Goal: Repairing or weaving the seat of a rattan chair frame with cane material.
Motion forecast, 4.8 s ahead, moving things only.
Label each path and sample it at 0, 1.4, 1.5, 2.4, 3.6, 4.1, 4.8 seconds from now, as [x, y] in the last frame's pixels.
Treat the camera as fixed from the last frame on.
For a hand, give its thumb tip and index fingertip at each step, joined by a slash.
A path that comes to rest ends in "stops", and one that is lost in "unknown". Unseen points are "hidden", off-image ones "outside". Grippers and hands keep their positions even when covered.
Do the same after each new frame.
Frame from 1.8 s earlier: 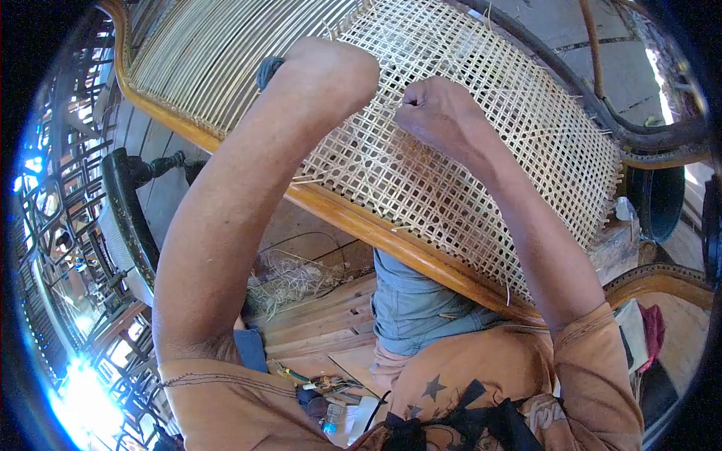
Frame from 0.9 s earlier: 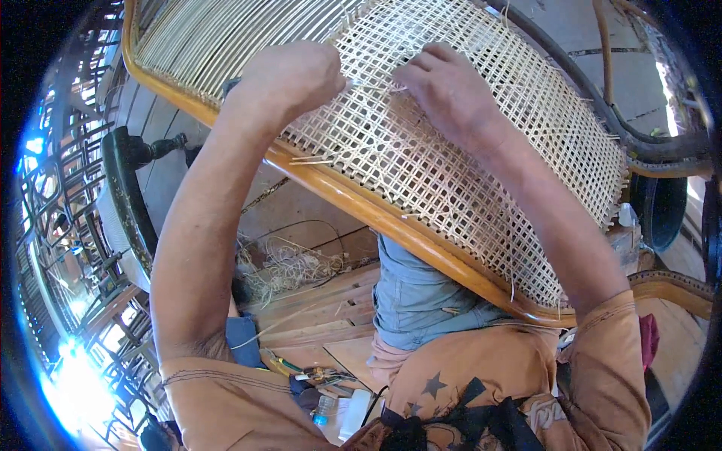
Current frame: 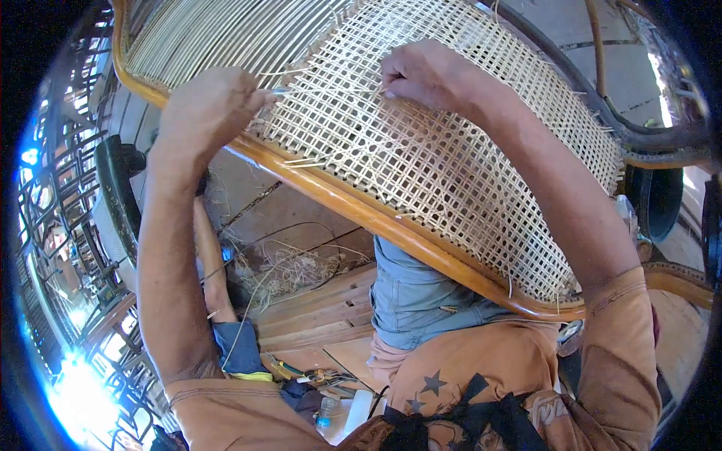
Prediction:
knife with dark wrapped handle: [239, 95] [294, 84] [294, 82] [270, 76] [280, 102] [262, 104] [224, 128]
thin cane strand: [327, 91] [360, 94] [363, 90] [355, 103] [352, 106] [333, 98] [306, 98]
left hand: [271, 93]/[239, 99] [340, 91]/[326, 88] [346, 87]/[325, 81] [313, 76]/[309, 74] [329, 96]/[313, 96] [304, 91]/[280, 93] [247, 111]/[231, 123]
right hand: [391, 89]/[393, 85] [384, 99]/[387, 107] [387, 95]/[387, 99] [372, 107]/[397, 113] [368, 102]/[382, 107] [364, 91]/[367, 86] [368, 88]/[378, 82]

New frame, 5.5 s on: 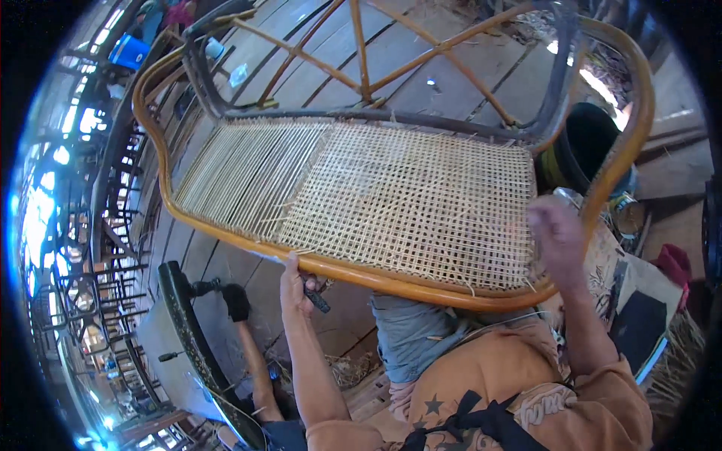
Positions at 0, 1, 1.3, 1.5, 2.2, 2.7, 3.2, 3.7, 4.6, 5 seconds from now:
knife with dark wrapped handle: [302, 288] [333, 310] [284, 282] [289, 262] [293, 245] [300, 243] [302, 246] [285, 256] [291, 259] [294, 259]
thin cane strand: [310, 235] [310, 235] [310, 235] [310, 235] [314, 226] [336, 227] [334, 232] [318, 233] stops
left hand: [290, 251]/[303, 260] [336, 277]/[346, 289] [293, 264]/[284, 255] [301, 250]/[297, 247] [307, 237]/[303, 241] [314, 234]/[311, 240] [328, 239]/[320, 244] [313, 239]/[300, 248] stops
right hand: [533, 216]/[532, 210] [420, 210]/[421, 210] [361, 212]/[367, 216] [357, 219]/[365, 218] [331, 231]/[334, 229] [351, 230]/[356, 230] [351, 234]/[356, 230] [349, 232]/[343, 227] [341, 225]/[347, 219] [348, 229]/[345, 222]

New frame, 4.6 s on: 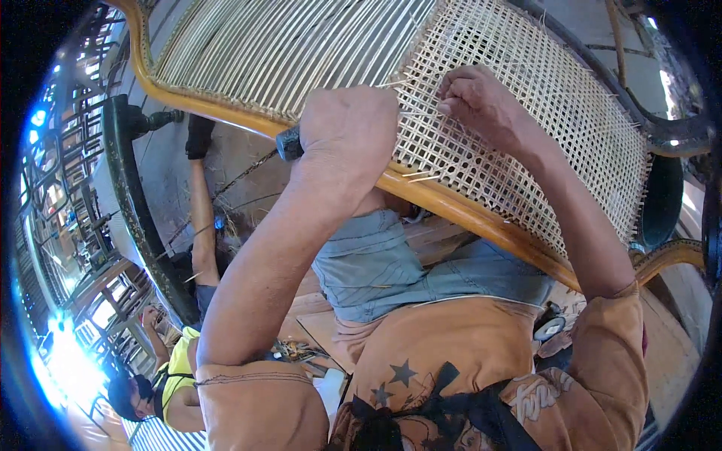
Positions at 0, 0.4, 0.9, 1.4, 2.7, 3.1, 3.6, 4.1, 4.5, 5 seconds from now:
knife with dark wrapped handle: [338, 127] [344, 129] [317, 142] [342, 110] [312, 125] [300, 136] [315, 130] [344, 99] [346, 94] [354, 106]
thin cane strand: [420, 113] [421, 114] [399, 115] [421, 117] [403, 109] [394, 113] [382, 102] [414, 116] stops
left hand: [397, 117]/[368, 119] [397, 118]/[366, 121] [366, 126]/[327, 136] [381, 105]/[363, 107] [370, 112]/[340, 106] [352, 117]/[315, 115] [346, 123]/[326, 120] [379, 100]/[373, 96] [382, 110]/[378, 104] [388, 109]/[381, 105]
right hand: [442, 108]/[449, 101] [450, 119]/[449, 106] [438, 96]/[439, 90] [435, 117]/[441, 116] [433, 101]/[430, 95] [441, 84]/[442, 85] [399, 109]/[401, 106] [421, 121]/[427, 118] [424, 124]/[433, 119] [424, 117]/[439, 113]

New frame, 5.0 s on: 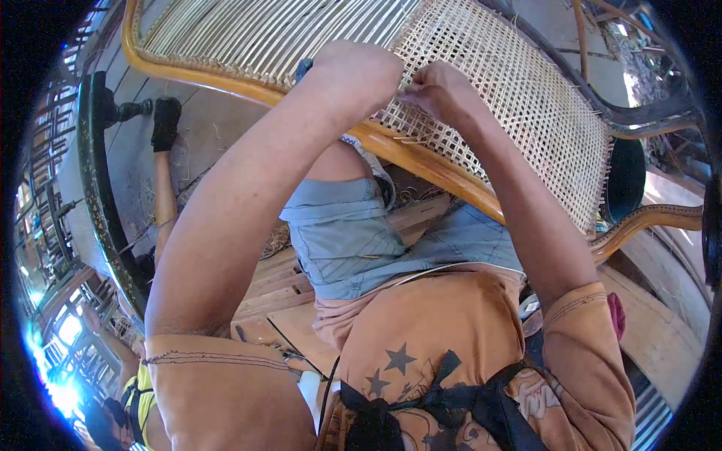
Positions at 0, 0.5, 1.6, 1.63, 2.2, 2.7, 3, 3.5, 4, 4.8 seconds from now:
knife with dark wrapped handle: [344, 79] [326, 60] [360, 77] [360, 76] [355, 87] [327, 79] [318, 65] [321, 62] [324, 60] [329, 83]
thin cane strand: [399, 94] [390, 83] [390, 86] [390, 85] [399, 69] [380, 86] [380, 90] [387, 93] [379, 95] [387, 87]
left hand: [378, 82]/[369, 80] [373, 77]/[349, 61] [370, 85]/[358, 77] [369, 85]/[356, 77] [362, 95]/[342, 88] [363, 88]/[335, 83] [352, 74]/[343, 70] [356, 88]/[349, 81] [363, 89]/[343, 84] [365, 92]/[321, 95]
right hand: [406, 96]/[418, 94] [404, 91]/[404, 82] [398, 90]/[397, 83] [399, 89]/[398, 82] [411, 63]/[405, 69] [391, 96]/[394, 94] [393, 96]/[399, 96] [401, 91]/[399, 91] [389, 93]/[390, 87] [438, 77]/[437, 79]

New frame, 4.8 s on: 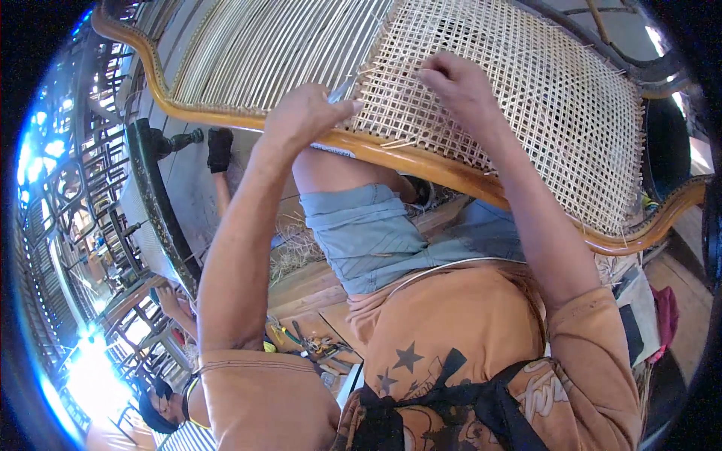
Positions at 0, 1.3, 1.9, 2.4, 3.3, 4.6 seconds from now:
knife with dark wrapped handle: [324, 105] [335, 135] [340, 130] [300, 114] [305, 104] [298, 108]
thin cane strand: [378, 96] [363, 108] [361, 113] [367, 123] [365, 117] [364, 116]
left hand: [355, 106]/[323, 116] [343, 131]/[335, 130] [354, 123]/[343, 128] [334, 106]/[318, 111] [348, 111]/[327, 109] [338, 107]/[320, 99]
right hand: [420, 75]/[424, 76] [378, 101]/[376, 97] [361, 117]/[359, 117] [377, 116]/[386, 114] stops

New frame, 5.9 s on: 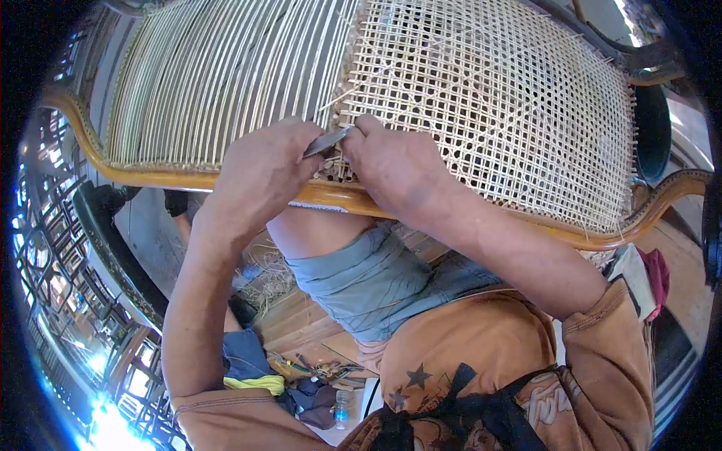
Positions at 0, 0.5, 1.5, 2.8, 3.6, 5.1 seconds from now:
knife with dark wrapped handle: [302, 153] [306, 161] [456, 154] [431, 138] [417, 151] [320, 226]
left hand: [314, 159]/[309, 151] [313, 167]/[310, 155] [329, 154]/[297, 164] [328, 151]/[314, 157] [328, 171]/[327, 157] [339, 213]/[332, 203]
right hand: [362, 161]/[360, 147] [360, 152]/[361, 143] [468, 182]/[466, 159] [446, 160]/[434, 131] [435, 173]/[423, 144] [410, 206]/[406, 194]

